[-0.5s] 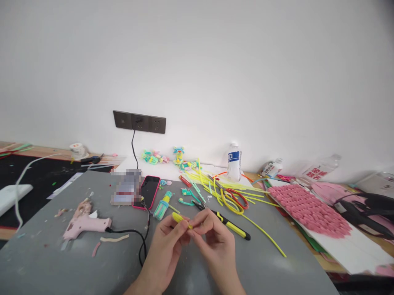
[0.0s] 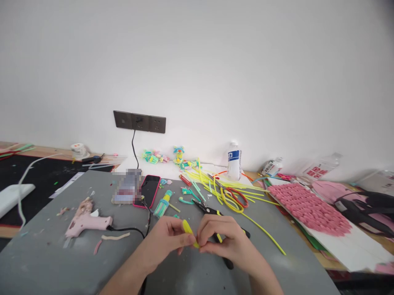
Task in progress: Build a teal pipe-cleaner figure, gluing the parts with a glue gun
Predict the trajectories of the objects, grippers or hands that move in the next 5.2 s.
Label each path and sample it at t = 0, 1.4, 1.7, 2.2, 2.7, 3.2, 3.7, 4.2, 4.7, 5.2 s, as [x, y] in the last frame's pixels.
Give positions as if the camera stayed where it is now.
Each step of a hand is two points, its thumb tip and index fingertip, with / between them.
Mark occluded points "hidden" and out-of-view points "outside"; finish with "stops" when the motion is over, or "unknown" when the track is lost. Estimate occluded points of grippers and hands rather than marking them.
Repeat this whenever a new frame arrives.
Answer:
small folded yellow pipe-cleaner piece: [190, 234] [183, 216] [181, 215] [183, 220] [187, 222] [186, 228] [184, 233] [183, 235] [188, 236] [188, 230]
left hand: [201, 238]/[198, 246] [192, 218]/[185, 225] [186, 213]/[183, 220] [190, 217]/[182, 226] [190, 217]/[189, 227] [190, 230]/[189, 227] [191, 236]/[190, 233] [189, 241]/[188, 232] [188, 234]/[186, 236] [186, 230]/[184, 230]
right hand: [196, 251]/[199, 252] [199, 221]/[202, 220] [195, 222]/[192, 219] [192, 224]/[189, 224] [196, 225]/[193, 227] [196, 228]/[193, 229] [195, 231]/[191, 233] [194, 231]/[191, 234] [195, 235]/[191, 235] [194, 228]/[192, 229]

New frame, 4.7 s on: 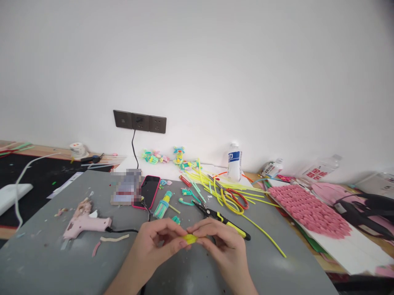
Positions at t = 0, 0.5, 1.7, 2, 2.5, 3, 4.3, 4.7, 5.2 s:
small folded yellow pipe-cleaner piece: [189, 239] [188, 233] [188, 239] [188, 240] [188, 236] [187, 224] [190, 230] [191, 230] [189, 225]
left hand: [189, 238]/[186, 239] [187, 233]/[185, 233] [190, 236]/[189, 247] [190, 235]/[188, 247] [190, 230]/[190, 243] [187, 222]/[187, 237] [191, 230]/[188, 238] [191, 232]/[187, 245] [188, 225]/[185, 234]
right hand: [196, 238]/[192, 238] [194, 230]/[193, 232] [190, 238]/[191, 240] [190, 238]/[190, 241] [193, 232]/[192, 236] [194, 221]/[191, 226] [198, 221]/[197, 226] [200, 219]/[197, 225] [196, 221]/[195, 221]

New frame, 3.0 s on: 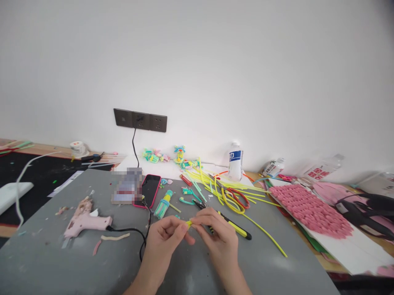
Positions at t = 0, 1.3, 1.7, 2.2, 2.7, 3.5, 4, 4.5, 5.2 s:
small folded yellow pipe-cleaner piece: [188, 224] [191, 229] [192, 229] [190, 224] [197, 221] [193, 217] stops
yellow pipe cleaner: hidden hidden hidden hidden hidden hidden [215, 189] [195, 215] [204, 225]
left hand: [189, 221]/[188, 236] [192, 229]/[189, 238] [192, 232]/[188, 244] [189, 224]/[185, 233] [180, 219]/[181, 230] [170, 217]/[157, 233] [174, 219]/[151, 229] [184, 216]/[182, 216] [193, 229]/[193, 230]
right hand: [195, 221]/[192, 225] [199, 220]/[198, 225] [201, 219]/[198, 224] [197, 220]/[196, 220] [200, 214]/[199, 216] [225, 191]/[222, 191] [216, 189]/[218, 192] [206, 223]/[208, 227] [214, 221]/[205, 225]

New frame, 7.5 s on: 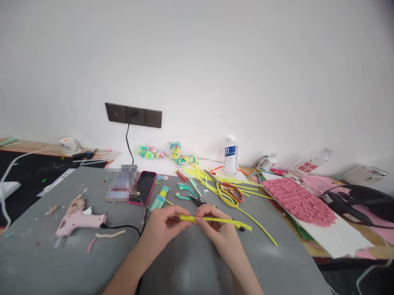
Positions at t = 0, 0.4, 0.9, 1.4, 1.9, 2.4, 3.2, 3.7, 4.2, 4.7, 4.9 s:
small folded yellow pipe-cleaner piece: [187, 218] [186, 217] [188, 213] [191, 214] [191, 215] [185, 216] [182, 209] stops
yellow pipe cleaner: [217, 220] [216, 221] [215, 220] [218, 225] [218, 232] [217, 224] [214, 224] [209, 227] [199, 239] [206, 232] [201, 229]
left hand: [190, 223]/[190, 219] [190, 221]/[191, 218] [187, 214]/[187, 216] [188, 216]/[190, 219] [187, 218]/[190, 220] [187, 217]/[189, 217] [191, 218]/[191, 225] [193, 223]/[186, 229] [189, 211]/[185, 220] [188, 223]/[186, 223] [187, 234]/[187, 230]
right hand: [195, 216]/[197, 221] [194, 215]/[197, 219] [197, 213]/[198, 218] [196, 214]/[198, 219] [198, 218]/[201, 223] [203, 213]/[203, 217] [199, 218]/[198, 223] [193, 222]/[194, 228] [191, 226]/[185, 222] [193, 227]/[190, 229] [192, 228]/[189, 231]

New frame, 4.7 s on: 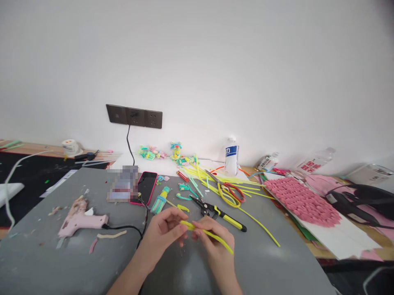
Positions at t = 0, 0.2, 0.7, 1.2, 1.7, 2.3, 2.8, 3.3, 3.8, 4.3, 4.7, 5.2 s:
yellow pipe cleaner: [207, 233] [202, 229] [193, 229] [186, 233] [185, 231] [181, 225] [183, 223] [187, 225] [186, 255] [187, 256] [184, 246] [181, 239]
left hand: [189, 223]/[187, 223] [188, 235]/[188, 230] [188, 236]/[185, 235] [193, 245]/[184, 237] [188, 232]/[181, 238] [182, 214]/[173, 227] [180, 210]/[179, 221] [186, 225]/[181, 233] [191, 256]/[191, 260] [191, 257]/[193, 262] [192, 245]/[182, 250] [188, 230]/[176, 243]
right hand: [194, 228]/[191, 229] [193, 228]/[190, 231] [186, 232]/[187, 239] [185, 226]/[188, 232] [187, 223]/[188, 227] [185, 225]/[181, 228] [182, 224]/[177, 220] [191, 220]/[192, 226] [183, 243]/[188, 250] [183, 244]/[190, 249] [186, 230]/[187, 228] [188, 229]/[190, 238]

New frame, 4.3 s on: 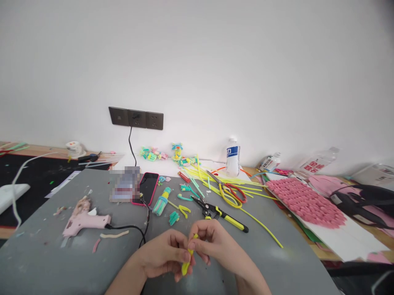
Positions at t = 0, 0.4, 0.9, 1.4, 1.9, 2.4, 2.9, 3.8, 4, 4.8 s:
yellow pipe cleaner: [188, 256] [185, 246] [182, 239] [184, 239] [187, 233] [186, 238] [186, 240] [186, 234] [185, 234] [186, 226]
left hand: [193, 257]/[194, 262] [193, 245]/[184, 250] [189, 230]/[177, 243] [190, 231]/[178, 248] [189, 237]/[187, 247] [183, 240]/[189, 236] [185, 243]/[186, 242] [182, 232]/[186, 234] [180, 231]/[184, 235] [180, 224]/[185, 227]
right hand: [184, 244]/[191, 249] [188, 230]/[189, 228] [189, 229]/[191, 238] [190, 237]/[183, 238] [188, 235]/[182, 234] [187, 234]/[190, 236] [186, 234]/[191, 238] [188, 230]/[189, 238] [188, 231]/[188, 240] [191, 224]/[191, 231]

